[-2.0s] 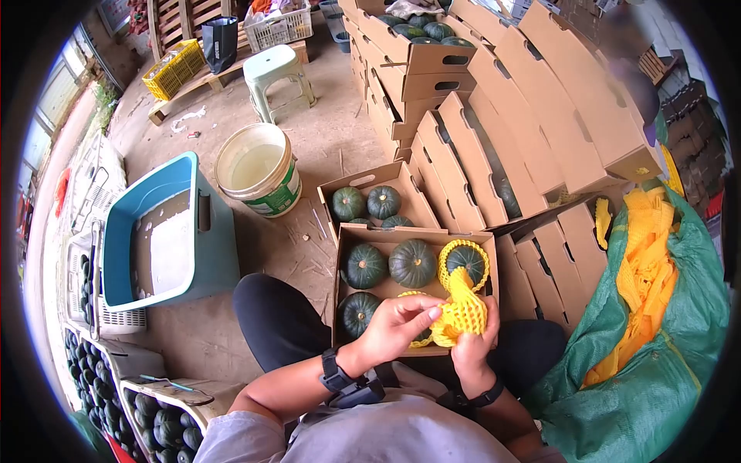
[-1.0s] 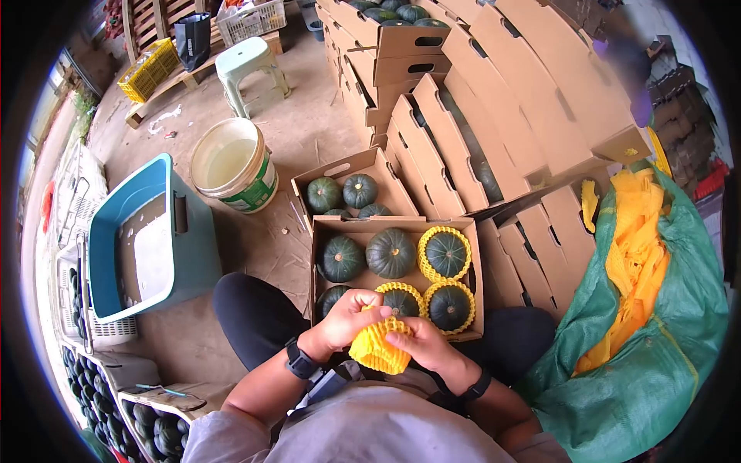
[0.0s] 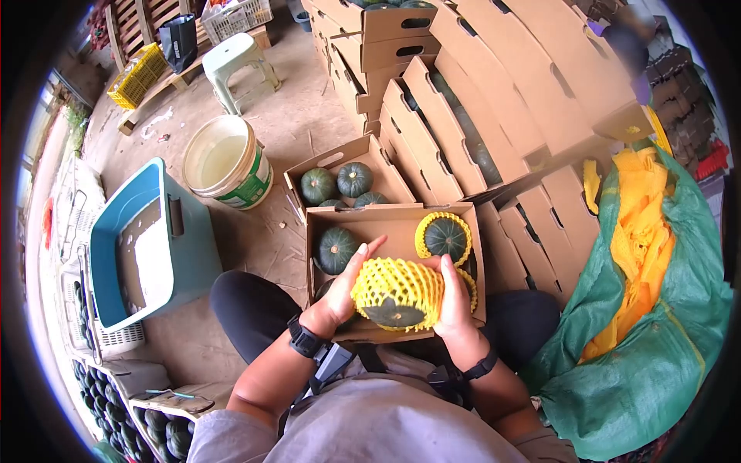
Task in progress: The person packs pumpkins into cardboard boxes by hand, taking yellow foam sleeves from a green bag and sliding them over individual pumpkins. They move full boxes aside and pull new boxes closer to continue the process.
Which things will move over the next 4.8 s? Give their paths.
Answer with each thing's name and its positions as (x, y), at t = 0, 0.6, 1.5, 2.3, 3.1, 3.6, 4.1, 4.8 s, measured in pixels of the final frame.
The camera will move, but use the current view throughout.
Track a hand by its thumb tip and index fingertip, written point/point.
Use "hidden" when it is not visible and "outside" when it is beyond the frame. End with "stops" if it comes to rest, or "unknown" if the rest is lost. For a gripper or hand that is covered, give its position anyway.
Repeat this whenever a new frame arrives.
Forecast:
large dark green pumpkin: (396, 297) (391, 286) (393, 285) (391, 289) (392, 245) stops
yellow foam net sleeve: (397, 289) (391, 285) (395, 284) (389, 288) (390, 246) stops
yellow foam net sleeve: hidden hidden hidden hidden hidden (641, 240) (515, 285) (382, 324)
yellow foam net sleeve: hidden hidden hidden hidden hidden (626, 237) (485, 251) (447, 251)
left hand: (365, 245)/(387, 240) (370, 280)/(375, 258) (383, 299)/(377, 254) (365, 276)/(373, 252) (350, 270)/(347, 226) (367, 307)/(369, 275) (422, 327)/(428, 291) (370, 333)/(381, 314)
right hand: (438, 258)/(421, 264) (409, 288)/(422, 248) (426, 283)/(426, 244) (391, 316)/(393, 247) (405, 285)/(404, 258) (639, 249)/(647, 240) (509, 305)/(523, 282) (461, 275)/(451, 255)

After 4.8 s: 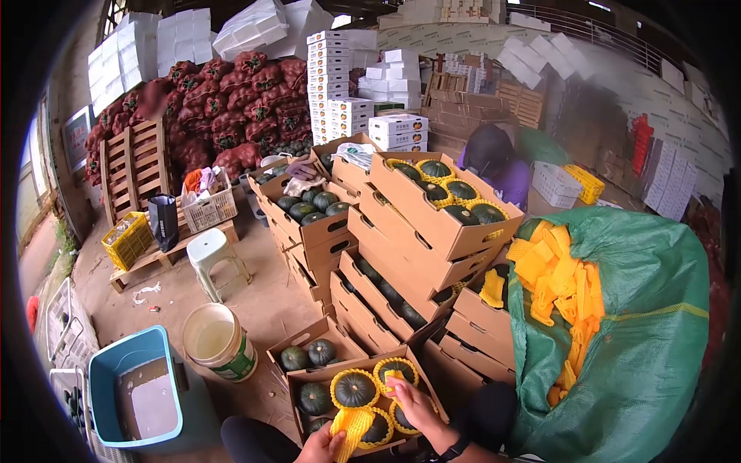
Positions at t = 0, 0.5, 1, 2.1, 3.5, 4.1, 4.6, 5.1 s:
dark green pumpkin: (321, 428) hidden hidden (321, 432) (323, 426) (340, 425) (340, 410) (306, 405)
yellow foam net sleeve: (351, 431) (363, 431) (359, 419) (321, 432) (322, 421) (340, 425) (341, 412) (323, 408)
left hand: (343, 437)/(349, 425) (361, 438)/(340, 419) (325, 419)/(335, 399) (322, 418)/(313, 417) (305, 418)/(328, 413) (324, 425)/(335, 416) (311, 405)/(340, 399) (316, 412)/(309, 392)
right hand: (396, 387)/(388, 379) (357, 426)/(351, 415) (385, 399)/(368, 396) (340, 434)/(340, 415) (320, 443)/(327, 401) (352, 427)/(340, 404) (351, 409)/(352, 386) (342, 407)/(348, 382)

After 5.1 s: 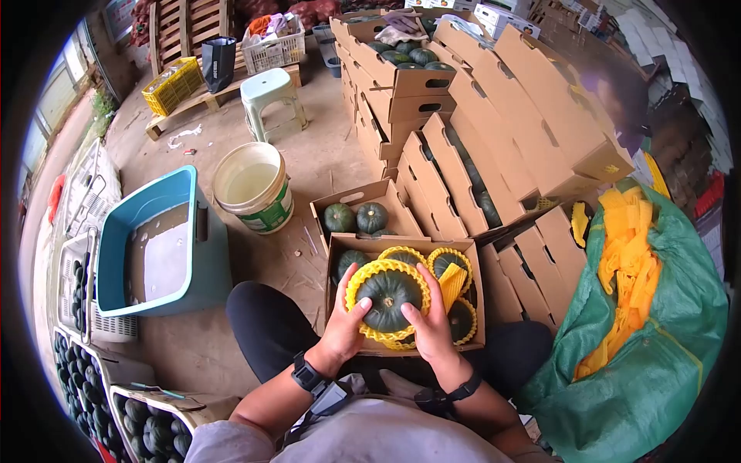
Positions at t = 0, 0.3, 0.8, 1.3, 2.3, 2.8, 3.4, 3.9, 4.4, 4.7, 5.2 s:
dark green pumpkin: (388, 300) (352, 311) (342, 314) (356, 305) stops
dark green pumpkin: (351, 265) (351, 265) (351, 265) (351, 265) (351, 265) (351, 265) (333, 270) (375, 297) (363, 296) (355, 300) (348, 269)
yellow foam net sleeve: (388, 300) (354, 313) (339, 316) (357, 328) stops
yellow foam net sleeve: (452, 284) (452, 284) (452, 284) (446, 293) (388, 286) (339, 312) (296, 259) (375, 283) (363, 295) (345, 298) (341, 268)
left hand: (370, 300)/(360, 267) (314, 294)/(362, 282) (327, 330)/(319, 334) (334, 317)/(325, 306) (355, 311)/(342, 258) (246, 295)/(335, 281) (334, 279)/(314, 247) (372, 302)/(352, 264) (356, 285)/(351, 258) (341, 282)/(356, 276) (325, 285)/(318, 290)
right hand: (406, 302)/(418, 268) (371, 322)/(391, 270) (348, 340)/(341, 296) (442, 318)/(443, 296) (433, 288)/(399, 275) (344, 323)/(345, 325) (373, 280)/(369, 253) (413, 277)/(424, 276) (383, 287)/(383, 260) (349, 323)/(365, 261) (341, 284)/(337, 257)

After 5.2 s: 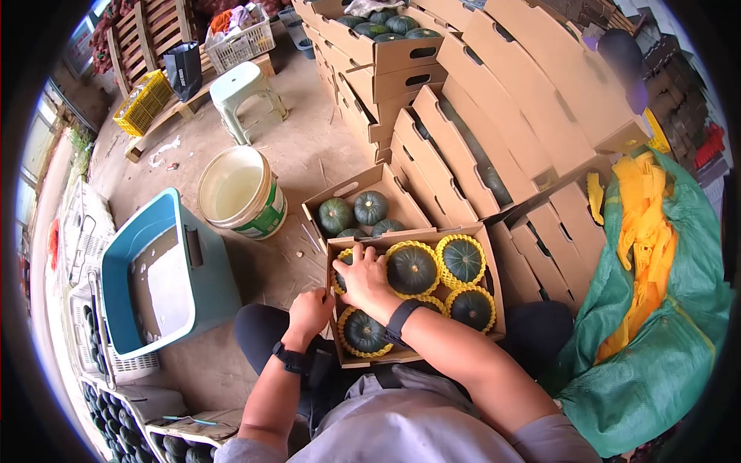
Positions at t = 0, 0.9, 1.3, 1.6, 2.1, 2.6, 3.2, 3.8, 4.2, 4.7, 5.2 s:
open cardboard box: (415, 295) (376, 301) outside (393, 11) stops
open cardboard box: (364, 208) (364, 208) (364, 208) (364, 208) (382, 240) (394, 253) (404, 294) (396, 283) (401, 285) stops
large dark green pumpkin: (411, 269) (367, 267) outside outside stops
dark green pumpkin: (366, 331) (301, 354) (250, 21) (358, 16) hidden hidden hidden hidden hidden hidden hidden
dark green pumpkin: (353, 270) (293, 273) outside (334, 6) stops
dark green pumpkin: hidden hidden (378, 274) (378, 274) (378, 274) (394, 294) (434, 312) (419, 298) (420, 303) (437, 312) (437, 312)
lighter green pumpkin: hidden hidden (420, 262) (420, 262) (420, 262) (431, 268) (443, 271) (430, 260) (431, 264) (445, 270) (445, 270)
yellow foam net sleeve: (411, 269) (367, 268) outside (374, 0) stops
yellow foam net sleeve: (366, 332) (301, 352) (249, 27) (357, 17) hidden hidden hidden hidden hidden hidden hidden
yellow foam net sleeve: (346, 270) (293, 276) outside (334, 8) stops
yellow foam net sleeve: hidden hidden hidden hidden hidden hidden hidden hidden (652, 270) (391, 290) (467, 295)
yellow foam net sleeve: hidden hidden hidden hidden hidden hidden hidden hidden (653, 271) (369, 295) (364, 301)
yellow foam net sleeve: hidden hidden hidden hidden hidden hidden hidden hidden (651, 270) (360, 291) (355, 293)
yellow foam net sleeve: hidden hidden hidden hidden hidden hidden hidden hidden (656, 273) (339, 290) (326, 291)
left hand: (332, 297)/(325, 302) (258, 364)/(269, 317) (185, 50)/(216, 23) (326, 14)/(328, 26) (328, 196)/(322, 184) (325, 214)/(322, 214) (325, 307)/(320, 303) (326, 292)/(322, 292) (336, 290)/(318, 273) (397, 315)/(383, 278) (401, 320)/(397, 279)
right hand: (348, 292)/(339, 263) (491, 320)/(465, 289) (644, 228)/(598, 149) (584, 311)/(569, 294) (413, 288)/(406, 294) (425, 295)/(428, 297) (468, 274)/(475, 270) (636, 268)/(651, 249) (657, 284)/(666, 281) (387, 312)/(394, 287) (470, 310)/(473, 287)

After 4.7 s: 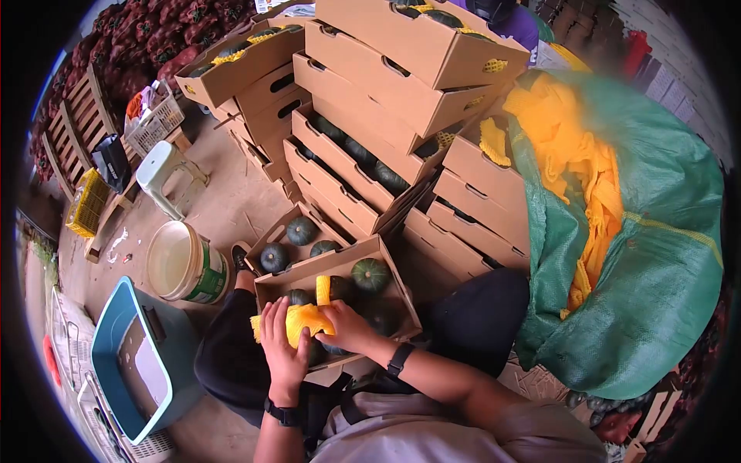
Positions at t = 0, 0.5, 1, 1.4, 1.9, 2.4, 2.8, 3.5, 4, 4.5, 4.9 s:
dark green pumpkin: (381, 318) (381, 318) (381, 318) (381, 318) (381, 318) (381, 318) (374, 319) (359, 320) (350, 322) (350, 330) (370, 314)
yellow foam net sleeve: (317, 310) (378, 292) (341, 369) (356, 290) (352, 323) (342, 362) (330, 337) (330, 325) (340, 313) (332, 335) (353, 319)
yellow foam net sleeve: (303, 322) (298, 328) (293, 336) stops
left hand: (310, 331)/(283, 300) (327, 336)/(303, 298) (347, 372)/(329, 365) (351, 323)/(357, 337) (320, 304)/(338, 300) (335, 342)/(337, 346) (268, 344)/(337, 305) (328, 339)/(346, 310) (352, 335)/(322, 302) (315, 341)/(331, 311) (324, 334)/(308, 305)
right hand: (322, 333)/(319, 307) (391, 306)/(380, 282) (349, 366)/(342, 363) (391, 262)/(391, 256) (399, 293)/(365, 289) (380, 306)/(357, 314) (351, 327)/(340, 320) (370, 328)/(351, 328) (376, 305)/(383, 286) (370, 312)/(358, 292) (368, 337)/(370, 287)

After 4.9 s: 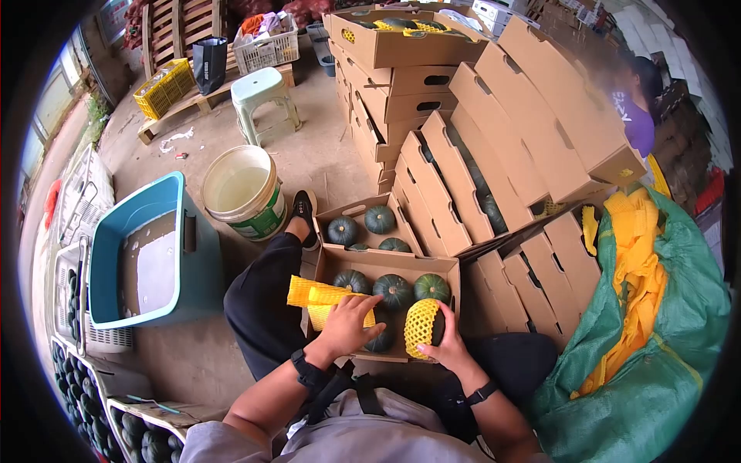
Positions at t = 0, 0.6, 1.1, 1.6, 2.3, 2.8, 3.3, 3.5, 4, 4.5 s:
lighter green pumpkin: (432, 289) (432, 289) (432, 289) (432, 289) (429, 289) (427, 315) (412, 315) (409, 319) (428, 284) (430, 292)
yellow foam net sleeve: (339, 315) (387, 348) (451, 317) (441, 329) (425, 294) (426, 311) (410, 318) (402, 319) (423, 283) (430, 292)
yellow foam net sleeve: (336, 297) (336, 297) (336, 297) (336, 297) (336, 297) (336, 297) (336, 297) (336, 297) (345, 299) (364, 256)
left hand: (382, 329)/(379, 295) (384, 339)/(382, 326) (454, 355)/(451, 312) (417, 342)/(435, 322) (428, 279)/(420, 279) (412, 279)/(429, 286) (395, 308)/(410, 300) (403, 315)/(403, 298) (336, 301)/(343, 289) (355, 267)/(349, 256)
right hand: (418, 347)/(439, 304) (431, 321)/(409, 321) (457, 311)/(459, 309) (480, 327)/(452, 314) (435, 293)/(444, 285) (456, 298)/(437, 296) (415, 325)/(438, 287) (401, 344)/(421, 290) (415, 304)/(420, 271) (438, 337)/(445, 321)

